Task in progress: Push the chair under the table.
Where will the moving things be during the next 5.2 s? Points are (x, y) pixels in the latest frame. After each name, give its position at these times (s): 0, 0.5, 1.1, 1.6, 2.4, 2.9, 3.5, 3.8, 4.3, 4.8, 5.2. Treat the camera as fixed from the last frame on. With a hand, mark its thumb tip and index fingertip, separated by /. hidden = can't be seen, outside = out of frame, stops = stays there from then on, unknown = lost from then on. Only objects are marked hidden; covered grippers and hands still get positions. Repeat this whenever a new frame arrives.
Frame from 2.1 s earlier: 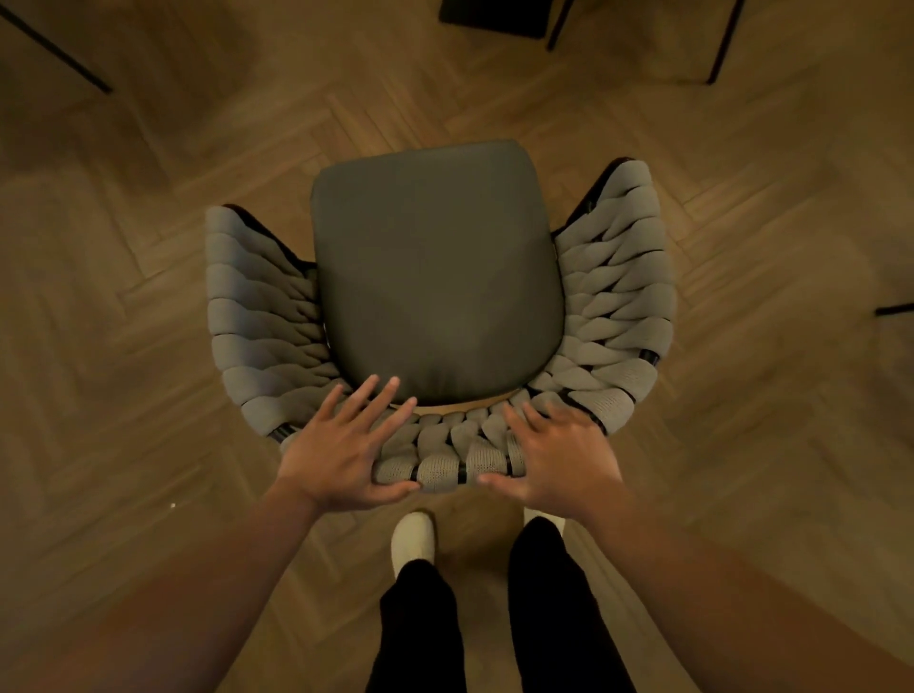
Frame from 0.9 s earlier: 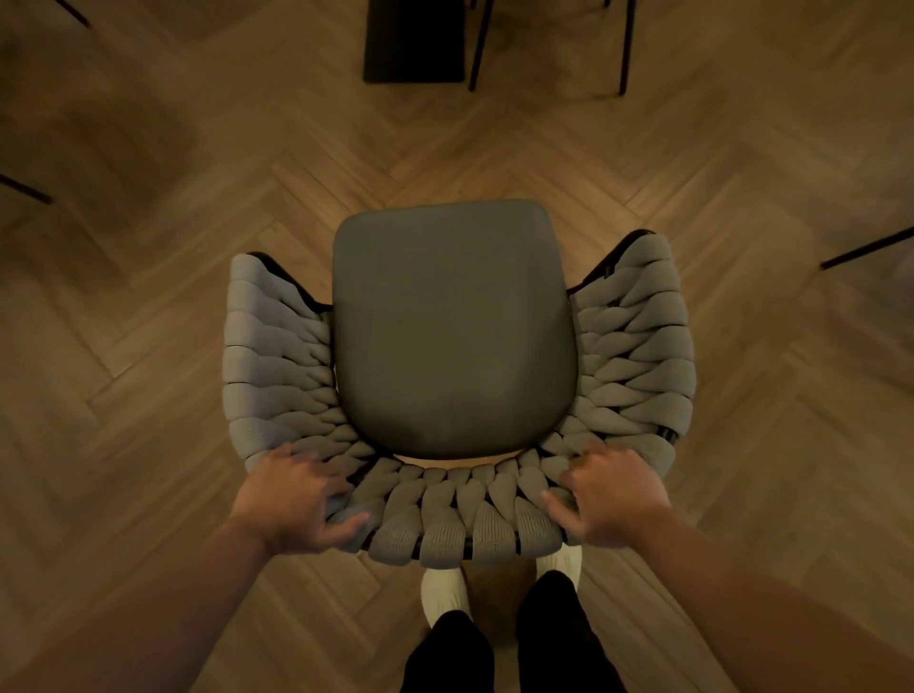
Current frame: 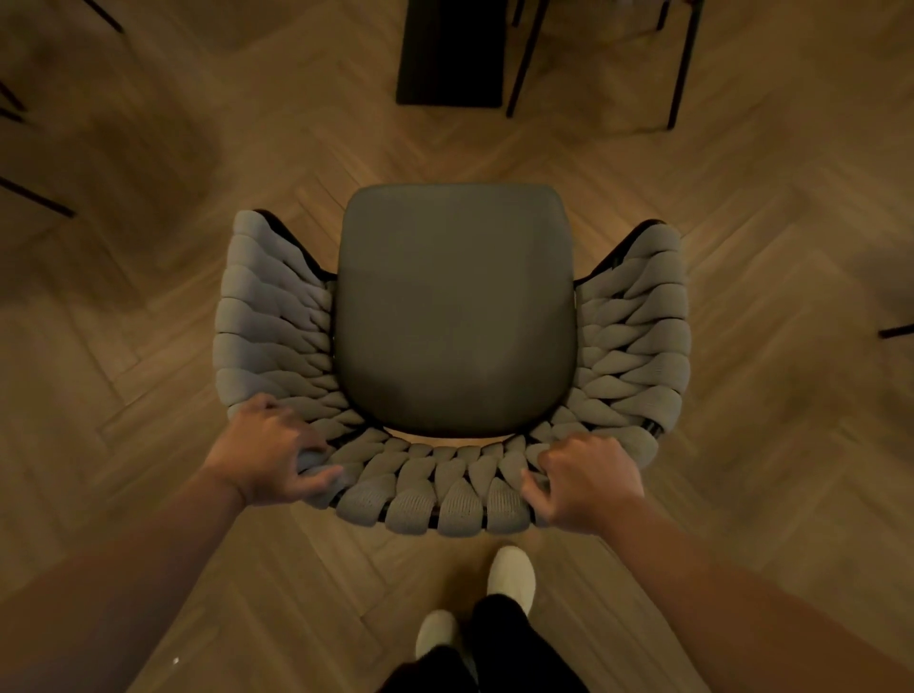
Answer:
woven chair with gray seat: (454, 343) (441, 277) (429, 198) (434, 159) (447, 174) (445, 160) (447, 124) (447, 124) (447, 124) hidden hidden
left hand: (338, 466)/(318, 449) (320, 332)/(300, 336) (320, 187)/(302, 207) (318, 113)/(301, 145) (335, 135)/(308, 171) (316, 138)/(320, 164) (209, 225)/(226, 240) (117, 267)/(141, 276) outside outside outside
right hand: (519, 467)/(556, 481) (484, 330)/(519, 350) (467, 174)/(500, 200) (455, 118)/(484, 136) (482, 158)/(506, 178) (464, 164)/(478, 181) (378, 151)/(401, 176) (265, 138)/(274, 151) (22, 145)/(50, 160) outside outside

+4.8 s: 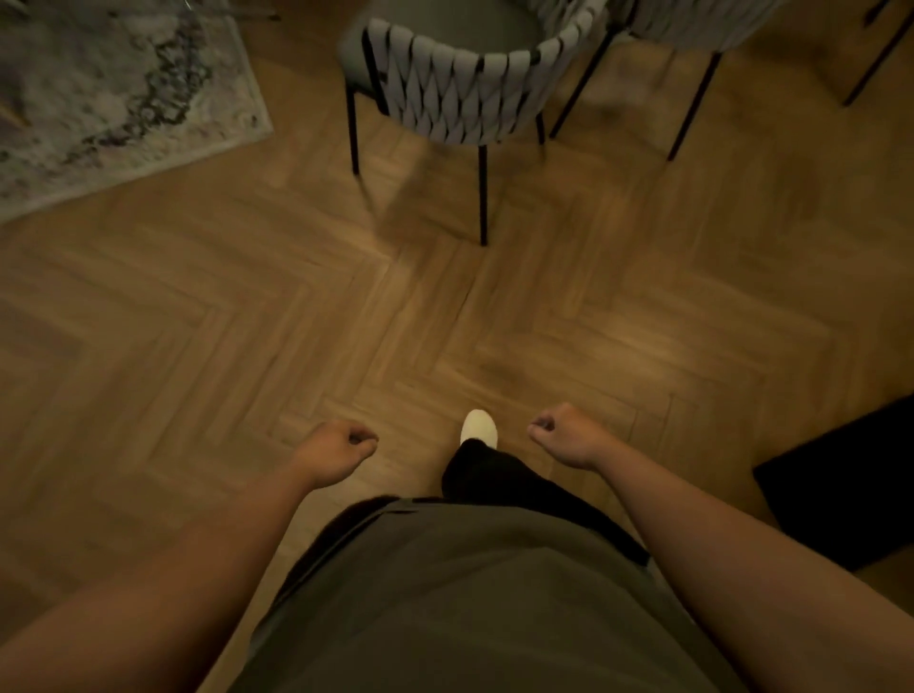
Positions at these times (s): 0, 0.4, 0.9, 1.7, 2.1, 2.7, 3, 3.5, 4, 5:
woven chair with gray seat: (460, 69) (460, 69) (460, 69) (460, 69) (463, 87) (460, 90) (458, 96) (442, 124) (443, 120) (425, 129)
left hand: (373, 442)/(376, 439) (398, 278)/(401, 284) (447, 127)/(446, 139) (519, 24)/(512, 47) (503, 39)/(494, 61) (490, 55)/(485, 75) (499, 59)/(492, 81) (520, 64)/(520, 108) (522, 85)/(487, 87) (533, 77)/(501, 87)
right hand: (528, 425)/(527, 432) (535, 273)/(535, 284) (567, 142)/(563, 158) outside outside outside outside outside outside outside

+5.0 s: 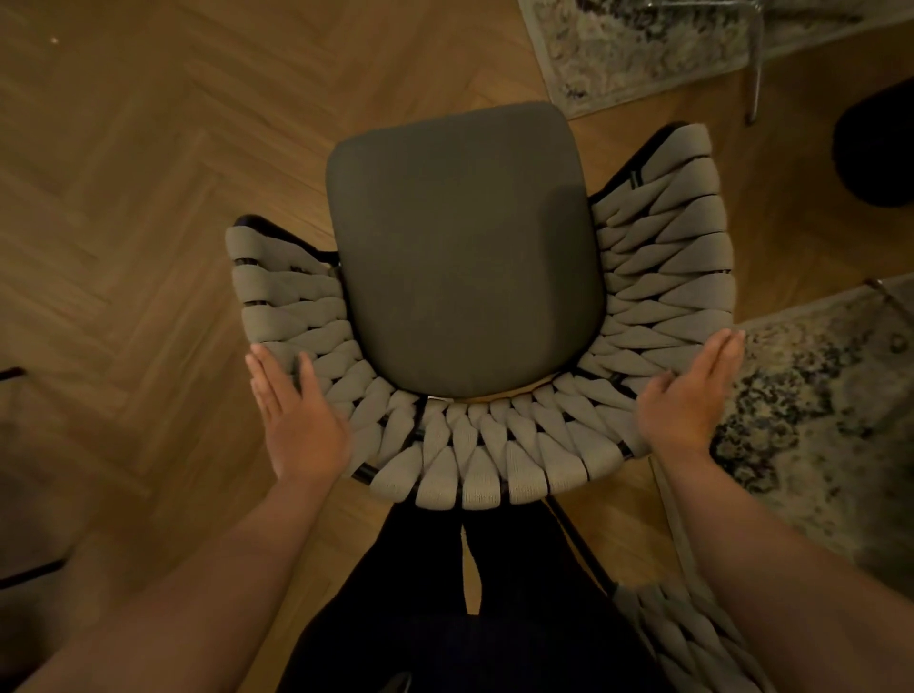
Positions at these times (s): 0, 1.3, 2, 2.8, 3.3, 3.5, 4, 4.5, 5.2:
woven chair with gray seat: (474, 293) (423, 294) (349, 306) (338, 359) (319, 367) (312, 376) (293, 423) (287, 418) (262, 479)
left hand: (320, 419)/(297, 362) (392, 474)/(363, 468) (395, 476)/(380, 497) (447, 485)/(443, 509) (455, 468)/(468, 498) (454, 462)/(474, 497) (442, 472)/(472, 502) (443, 411)/(461, 430) (403, 418)/(439, 433)
right hand: (670, 376)/(723, 334) (586, 368)/(623, 362) (528, 302)/(560, 285) (482, 265)/(506, 239) (439, 254)/(449, 218) (414, 254)/(422, 215) (369, 279)/(372, 238) (362, 276)/(358, 234) (276, 335)/(259, 291)

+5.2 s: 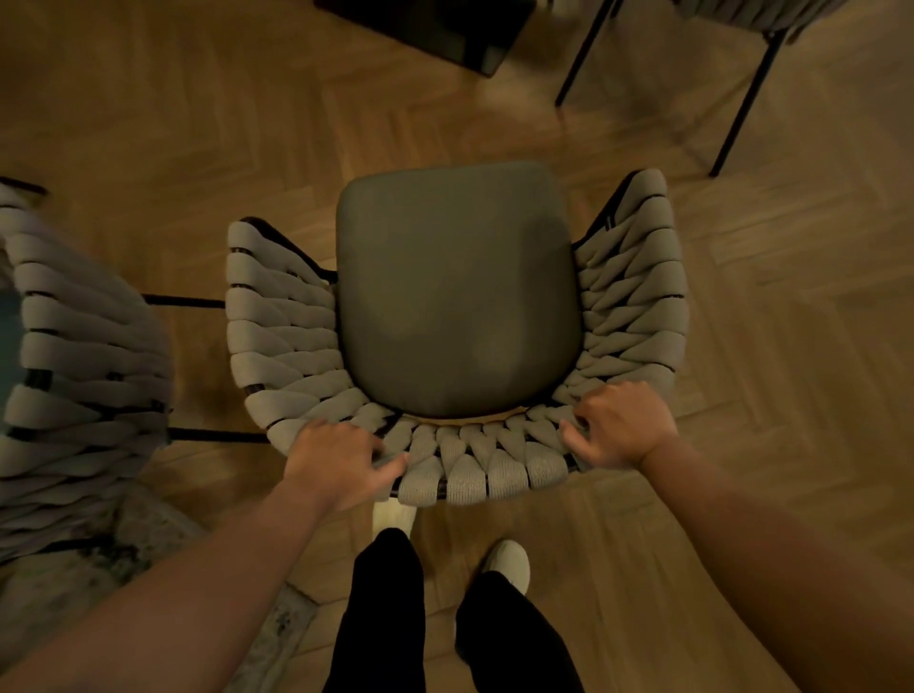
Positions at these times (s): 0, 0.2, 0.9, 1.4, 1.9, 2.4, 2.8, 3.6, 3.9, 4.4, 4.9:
woven chair with gray seat: (460, 324) (448, 303) (407, 212) (397, 143) (376, 77) (335, 13) outside outside outside (334, 9) (334, 9)
left hand: (411, 451)/(381, 454) (389, 411)/(359, 423) (331, 270)/(299, 295) (312, 170)/(286, 195) (274, 75)/(236, 91) outside outside outside outside (131, 42)/(143, 63) (78, 178)/(102, 192)
right hand: (561, 416)/(607, 435) (540, 384)/(584, 400) (468, 251)/(508, 269) (439, 154)/(476, 181) (401, 90)/(419, 89) outside/(330, 22) outside/(305, 10) outside/(321, 4) outside/(303, 13) (233, 1)/(256, 23) (171, 79)/(203, 100)

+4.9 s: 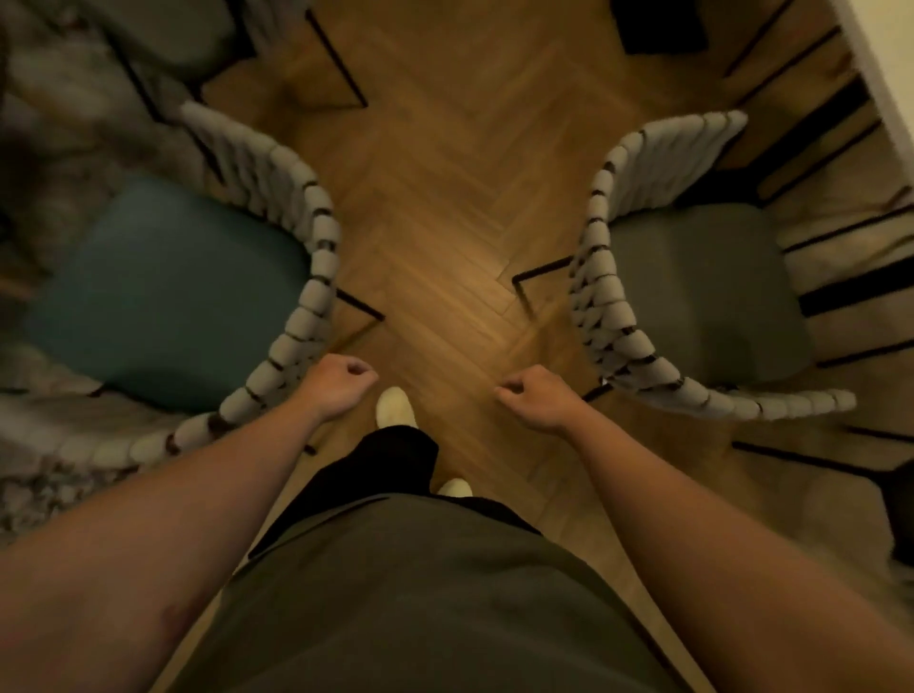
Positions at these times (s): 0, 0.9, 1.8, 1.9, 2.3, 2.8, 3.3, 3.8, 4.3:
woven chair with teal seat: (179, 300) (131, 262) (168, 264) (183, 264) (254, 262) (314, 255) (316, 282) (313, 302) (309, 275)
left hand: (375, 369)/(378, 376) (279, 350)/(259, 369) (306, 360)/(286, 370) (314, 369)/(294, 380) (336, 399)/(314, 404) (344, 401)/(327, 390) (307, 433)/(295, 409) (279, 430)/(293, 401) (259, 405)/(268, 379)
right hand: (494, 389)/(498, 401) (298, 300)/(293, 278) (328, 329)/(351, 308) (339, 341)/(362, 318) (368, 375)/(395, 353) (381, 382)/(412, 365) (346, 425)/(397, 416) (351, 435)/(406, 421) (330, 410)/(389, 404)

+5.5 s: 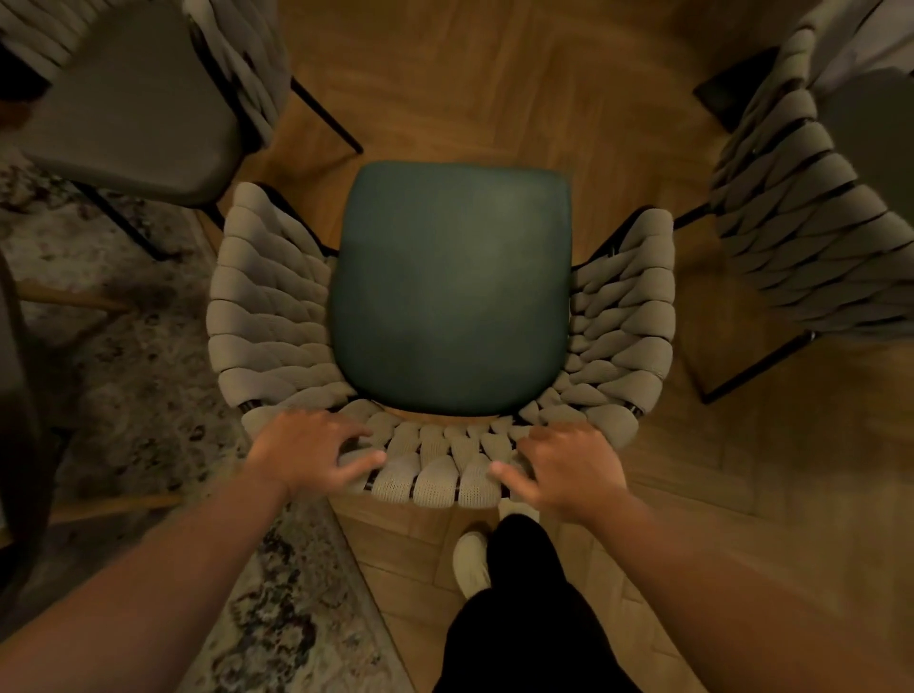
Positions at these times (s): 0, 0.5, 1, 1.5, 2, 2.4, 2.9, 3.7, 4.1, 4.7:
woven chair with teal seat: (448, 324) (444, 305) (428, 304) (436, 271) (440, 219) (438, 227) (440, 180) (490, 42) outside outside
left hand: (384, 457)/(377, 427) (336, 400)/(306, 360) (271, 358)/(230, 345) (254, 333)/(232, 300) (294, 294)/(254, 253) (347, 334)/(320, 350) (345, 268)/(313, 281) (379, 86)/(353, 97) (421, 5)/(398, 19) outside
right hand: (493, 457)/(535, 468) (548, 450)/(589, 402) (583, 427)/(608, 426) (572, 413)/(591, 398) (569, 345)/(612, 345) (486, 349)/(513, 383) (485, 291)/(506, 324) (498, 139)/(503, 159) (512, 75)/(511, 94) outside

